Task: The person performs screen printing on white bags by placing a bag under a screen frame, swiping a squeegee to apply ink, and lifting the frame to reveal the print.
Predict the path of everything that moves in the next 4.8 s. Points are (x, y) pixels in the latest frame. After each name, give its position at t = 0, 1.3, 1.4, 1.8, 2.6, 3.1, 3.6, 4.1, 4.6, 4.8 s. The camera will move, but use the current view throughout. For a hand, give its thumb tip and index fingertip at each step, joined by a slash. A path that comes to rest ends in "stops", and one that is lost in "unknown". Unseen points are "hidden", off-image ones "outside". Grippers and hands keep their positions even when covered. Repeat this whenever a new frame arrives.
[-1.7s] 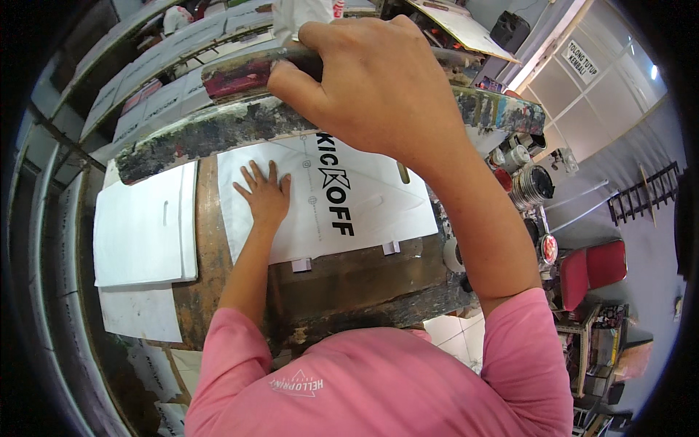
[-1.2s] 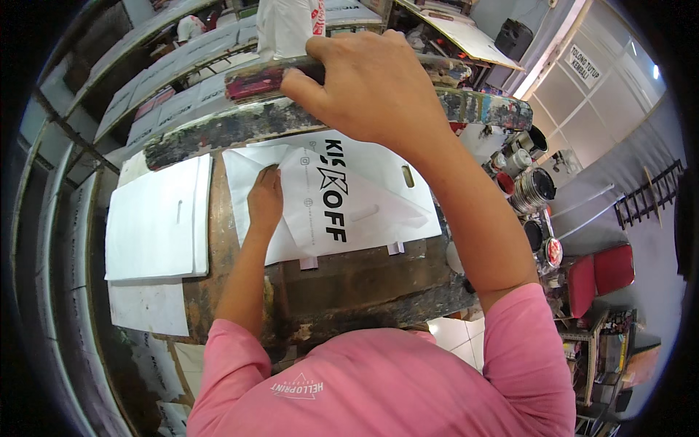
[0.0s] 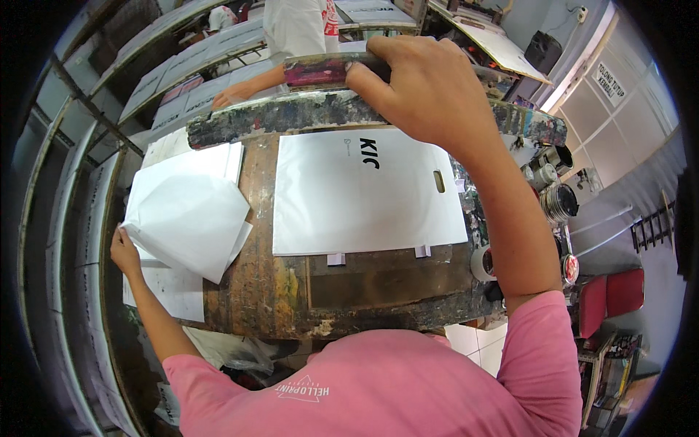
screen printing frame: (366, 109) (341, 101) (339, 102) (348, 99) (361, 100) (372, 100) (372, 93) (350, 90) (358, 91) (357, 87)
wooden squeegee: (393, 72) (371, 64) (368, 65) (375, 65) (377, 70) (397, 65) (393, 58) (373, 58) (374, 57) (378, 55)
white bag: (188, 219) (97, 120) stops
left hand: (121, 226)/(118, 222) (134, 266)/(127, 272) (130, 271)/(125, 275) (218, 269)/(224, 266) (358, 285)/(350, 276) (356, 289)/(348, 280) (356, 288)/(349, 280) (360, 288)/(352, 277) stops
right hand: (359, 69)/(386, 65) (373, 64)/(390, 57) (372, 64)/(391, 57) (376, 64)/(399, 60) (362, 68)/(392, 67) (358, 63)/(387, 62) (357, 55)/(387, 57) (369, 55)/(395, 55) (376, 59)/(397, 52) (380, 57)/(394, 43)

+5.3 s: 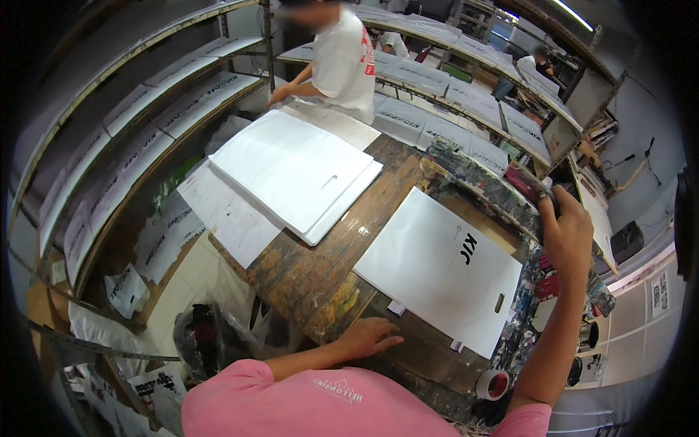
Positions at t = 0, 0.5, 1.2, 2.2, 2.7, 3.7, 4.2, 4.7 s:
screen printing frame: (517, 205) (510, 211) (526, 228) stops
wooden squeegee: (542, 194) (540, 206) (547, 215) stops
left hand: (400, 341)/(395, 331) (393, 339)/(388, 329) (385, 332)/(388, 321) (393, 336)/(394, 328) (394, 337)/(392, 330) (394, 338)/(392, 329) stops
right hand: (546, 199)/(555, 198) (528, 196)/(537, 206) (528, 201)/(533, 205) stops

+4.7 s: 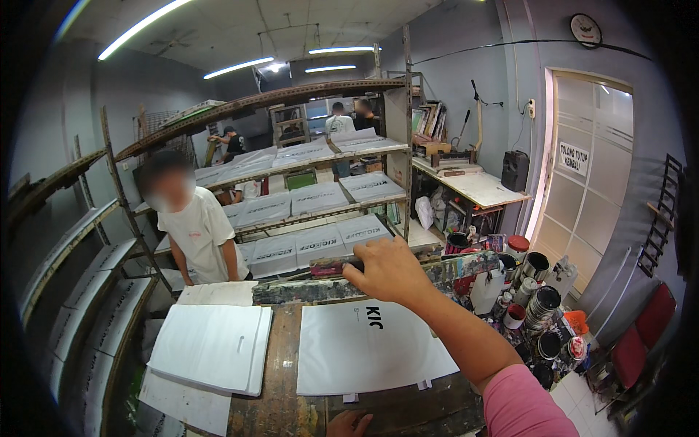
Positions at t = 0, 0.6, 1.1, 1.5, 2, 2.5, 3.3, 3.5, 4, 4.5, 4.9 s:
screen printing frame: (363, 284) (364, 283) (363, 285) (364, 297) (374, 331) (377, 340) (374, 342) (375, 343) (378, 335) (371, 302) (355, 276)
wooden squeegee: (376, 260) (377, 261) (373, 265) (375, 277) (388, 378) (388, 400) (363, 285) (365, 295) (387, 385) (376, 283) (356, 254)
left hand: (372, 418)/(366, 413) (371, 417)/(366, 414) (374, 417)/(367, 413) (349, 395)/(349, 383) (290, 401)/(329, 399) (300, 420)/(337, 422) (289, 429)/(329, 424) (288, 429)/(331, 422) (286, 419)/(332, 411) (345, 385)/(321, 361) (356, 402)/(324, 382)
right hand: (348, 267)/(364, 261) (349, 266)/(364, 260) (353, 270)/(372, 264) (351, 285)/(368, 277) (376, 388)/(379, 373) (377, 411)/(375, 393) (349, 291)/(356, 284) (351, 303)/(358, 296) (370, 397)/(378, 383) (350, 288)/(366, 279) (346, 255)/(364, 252)

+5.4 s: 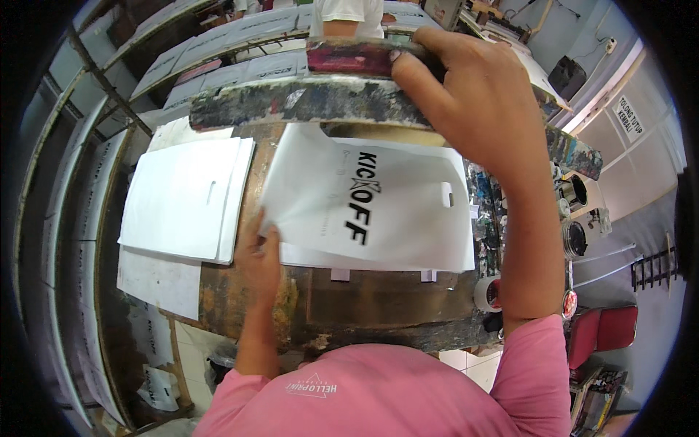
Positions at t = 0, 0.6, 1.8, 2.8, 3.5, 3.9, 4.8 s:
screen printing frame: (388, 104) (374, 105) (367, 185) (368, 148) (382, 115) (364, 115) (363, 130)
wooden squeegee: (415, 60) (405, 69) (402, 198) (416, 126) (412, 85) (400, 94) (392, 102)
white bag: (360, 202) (221, 204) (123, 257) (123, 257) (123, 257) hidden hidden
left hand: (274, 228)/(263, 208) (152, 220)/(136, 207) (208, 251)/(197, 252) (256, 345)/(248, 343) (302, 370)/(296, 367) unknown
right hand: (408, 60)/(433, 62) (417, 70)/(436, 61) (402, 209)/(414, 151) (418, 131)/(433, 96) (409, 94)/(426, 62) (404, 99)/(423, 69) (398, 111)/(412, 74)

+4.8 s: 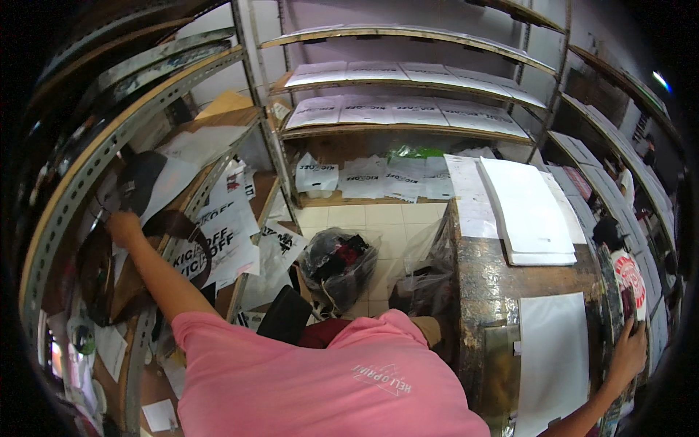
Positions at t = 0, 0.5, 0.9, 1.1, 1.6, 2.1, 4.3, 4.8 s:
screen printing frame: (614, 317) (616, 318) (615, 329) (616, 338) (616, 339) (612, 350) (615, 338) (591, 352)
wooden squeegee: (630, 322) (628, 315) (629, 322) (629, 326) (629, 331) (624, 344) (630, 336) (576, 367)
black eyeglasses: (106, 213) (158, 186) (496, 198) (581, 260) outside (525, 430) hidden hidden
left hand: (122, 206)/(112, 218) (191, 195)/(185, 211) (462, 192)/(448, 194) (551, 230)/(547, 228) (573, 402)/(601, 387) (562, 367)/(573, 366) unknown
right hand: (629, 325)/(643, 324) (630, 319)/(640, 324) (629, 315)/(633, 328) (628, 315)/(631, 330) (627, 314)/(629, 331) (622, 318)/(627, 334) (629, 314)/(637, 325) (569, 349)/(593, 352)

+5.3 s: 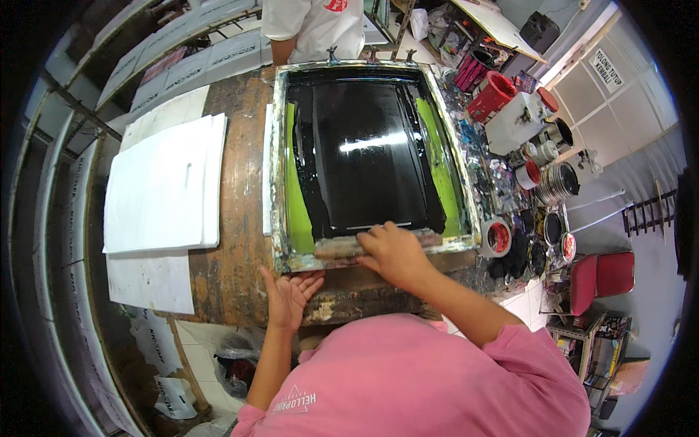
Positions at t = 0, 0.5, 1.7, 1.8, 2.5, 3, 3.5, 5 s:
screen printing frame: (369, 158) (362, 157) (373, 137) (386, 133) (374, 32) (385, 37) (384, 77) (362, 162)
wooden squeegee: (378, 244) (353, 104) (397, 160) (406, 119) hidden hidden hidden (365, 168)
white bag: (268, 175) (268, 175) (268, 175) (268, 175) (366, 159) (268, 170) (196, 181) (196, 181)
left hand: (257, 267)/(303, 262) (256, 292)/(304, 277) (201, 299)/(268, 222) (220, 274)/(273, 184) (330, 208)/(296, 181) (186, 222)/(171, 207) (286, 235)/(252, 195) (258, 283)/(304, 271)
right hand: (360, 257)/(364, 238) (335, 114)/(343, 103) (372, 179)/(385, 149) (374, 126)/(395, 104) outside/(411, 18) outside/(422, 25) outside/(409, 35) (350, 183)/(351, 161)

